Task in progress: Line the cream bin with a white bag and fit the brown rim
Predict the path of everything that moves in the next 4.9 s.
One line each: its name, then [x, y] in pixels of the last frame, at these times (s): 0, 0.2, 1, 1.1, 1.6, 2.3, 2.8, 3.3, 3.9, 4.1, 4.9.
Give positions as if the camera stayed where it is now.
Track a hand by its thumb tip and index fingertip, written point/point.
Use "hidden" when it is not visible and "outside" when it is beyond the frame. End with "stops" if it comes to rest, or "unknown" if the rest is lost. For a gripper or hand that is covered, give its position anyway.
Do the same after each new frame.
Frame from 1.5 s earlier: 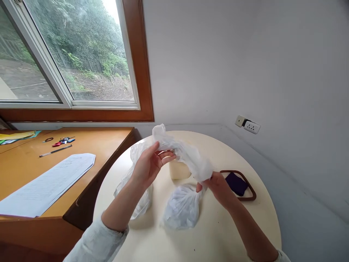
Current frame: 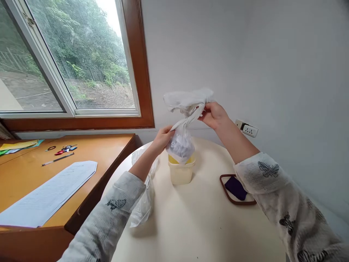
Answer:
white plastic bag with crumpled paper: [183, 130] [181, 134] [181, 140] [180, 140] [180, 138] [160, 151] [166, 146] [170, 150] [184, 166] [182, 166] [181, 167]
left hand: [176, 132]/[180, 130] [175, 131]/[178, 130] [183, 136]/[180, 124] [182, 134]/[180, 125] [163, 129]/[162, 129] [174, 109]/[174, 100] [179, 111]/[183, 104] [176, 117]/[179, 105] [155, 160]/[167, 136] [148, 173]/[168, 155] [173, 153]/[161, 153]
right hand: [202, 108]/[203, 102] [202, 114]/[203, 108] [186, 133]/[185, 129] [185, 132]/[183, 128] [204, 127]/[203, 128] [179, 138]/[181, 137] [191, 135]/[190, 136] [198, 138]/[193, 139] [220, 157]/[220, 164] [220, 159]/[221, 164] [196, 152]/[194, 153]

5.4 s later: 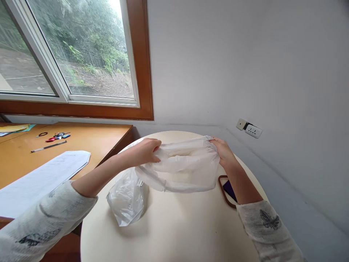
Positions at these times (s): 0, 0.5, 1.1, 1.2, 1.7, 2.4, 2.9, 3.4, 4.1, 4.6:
white plastic bag with crumpled paper: [180, 164] [184, 171] [180, 168] [180, 167] [181, 171] [180, 171] [180, 174] [181, 175] [183, 176] [186, 178]
cream plastic bin: [180, 166] [180, 166] [180, 166] [180, 166] [180, 166] [180, 166] [180, 166] [180, 166] [183, 171] [187, 173]
left hand: [157, 159]/[152, 153] [165, 166]/[162, 153] [167, 140]/[166, 143] [167, 139]/[166, 143] [168, 153]/[167, 152] [168, 174]/[164, 172] [166, 184]/[162, 189] [162, 177]/[162, 158] [186, 181]/[176, 160] [180, 193]/[178, 170]
right hand: [207, 141]/[206, 139] [204, 150]/[201, 150] [194, 144]/[191, 147] [192, 144]/[190, 148] [193, 154]/[193, 158] [193, 177]/[197, 175] [193, 184]/[195, 190] [207, 163]/[204, 165] [197, 155]/[185, 157] unknown

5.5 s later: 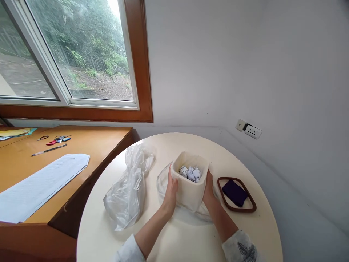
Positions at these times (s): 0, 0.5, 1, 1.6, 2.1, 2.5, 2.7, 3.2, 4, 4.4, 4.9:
white plastic bag with crumpled paper: [187, 185] [179, 187] [181, 182] [180, 178] [177, 181] [177, 182] [177, 181] [176, 184] [164, 193] stops
cream plastic bin: [189, 180] [181, 179] [182, 172] [182, 173] [181, 175] [180, 176] [180, 177] [179, 177] [174, 180] stops
brown square rim: [237, 194] [237, 194] [237, 194] [237, 194] [237, 194] [237, 194] [237, 194] [236, 194] [232, 178] [190, 162] [179, 174]
left hand: [174, 176]/[172, 164] [165, 151]/[167, 150] [199, 178]/[194, 182] [190, 185]/[187, 175] [186, 187]/[160, 161] [185, 189]/[161, 163] [182, 189]/[162, 163] [179, 189]/[164, 165] [173, 185]/[171, 172] [158, 150]/[164, 148] [161, 160]/[168, 153]
right hand: [205, 166]/[198, 168] [201, 189]/[199, 179] [201, 156]/[195, 167] [202, 156]/[196, 155] [197, 162]/[186, 163] [194, 168]/[186, 170] [197, 172]/[191, 171] [224, 201]/[227, 195] [227, 194]/[228, 195] [206, 187]/[201, 185] [203, 187]/[197, 183]

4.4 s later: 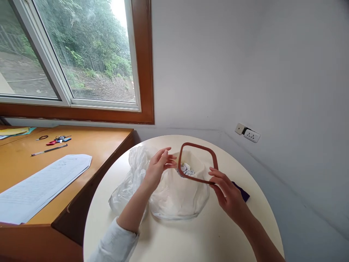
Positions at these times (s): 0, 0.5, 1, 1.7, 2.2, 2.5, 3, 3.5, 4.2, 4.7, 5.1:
white plastic bag with crumpled paper: [181, 189] [181, 189] [181, 189] [181, 189] [181, 189] [181, 189] [181, 189] [181, 189] [187, 193] [191, 189] [183, 178]
cream plastic bin: [183, 180] [183, 180] [183, 180] [183, 180] [183, 180] [183, 180] [183, 180] [183, 180] [185, 182] [185, 179] [180, 169]
brown square rim: [197, 163] [188, 174] [190, 160] [188, 159] [186, 162] [186, 162] [185, 164] [185, 165] [186, 166] [184, 166] [180, 156]
left hand: [168, 150]/[172, 149] [172, 160]/[177, 154] [175, 162]/[172, 153] [181, 179]/[177, 163] [177, 187]/[177, 170] [175, 187]/[180, 170] [172, 186]/[180, 173] [172, 185]/[179, 171] [178, 175]/[176, 163] [177, 183]/[182, 172] [179, 169]/[180, 166]
right hand: [214, 187]/[209, 184] [210, 186]/[206, 183] [201, 183]/[211, 165] [202, 158]/[200, 150] [201, 156]/[195, 151] [200, 156]/[195, 151] [199, 160]/[194, 154] [199, 159]/[194, 155] [195, 179]/[191, 167] [211, 163]/[209, 153] [230, 194]/[232, 184]

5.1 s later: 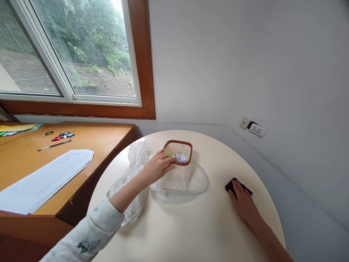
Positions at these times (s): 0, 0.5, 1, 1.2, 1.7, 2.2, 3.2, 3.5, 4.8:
white plastic bag with crumpled paper: [179, 175] [176, 160] [173, 159] [173, 158] [173, 158] [173, 158] [173, 158] [173, 158] [170, 157]
cream plastic bin: [177, 165] [175, 152] [172, 151] [172, 151] [172, 151] [172, 151] [172, 151] [172, 151] [171, 148]
brown square rim: [177, 152] [175, 140] [172, 138] stops
folded purple cloth: [238, 188] [207, 198] [164, 192] stops
left hand: [176, 166]/[177, 163] [177, 150]/[175, 149] [175, 149]/[173, 147] [174, 153]/[177, 144] outside/[177, 226] unknown
right hand: [231, 190]/[233, 180] [201, 211]/[199, 194] [159, 206]/[156, 190] [165, 202]/[159, 189] [202, 249]/[194, 216] unknown

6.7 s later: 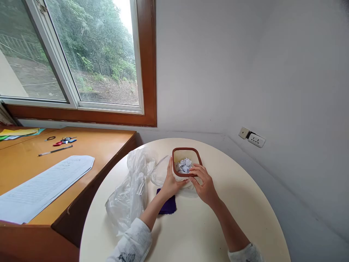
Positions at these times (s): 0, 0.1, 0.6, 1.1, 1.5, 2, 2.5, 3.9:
white plastic bag with crumpled paper: [182, 175] [182, 175] [182, 177] [183, 178] [184, 178] [186, 177] [186, 177] [188, 168]
brown square rim: [187, 162] [188, 161] [189, 158] [188, 158] [199, 150] [236, 181] [237, 189] [235, 195]
right hand: [192, 177]/[189, 175] [192, 174]/[190, 172] [196, 170]/[194, 167] [194, 170]/[191, 169] [202, 167]/[199, 164] [235, 190]/[234, 189] [237, 202]/[232, 201] [219, 156]/[217, 157]

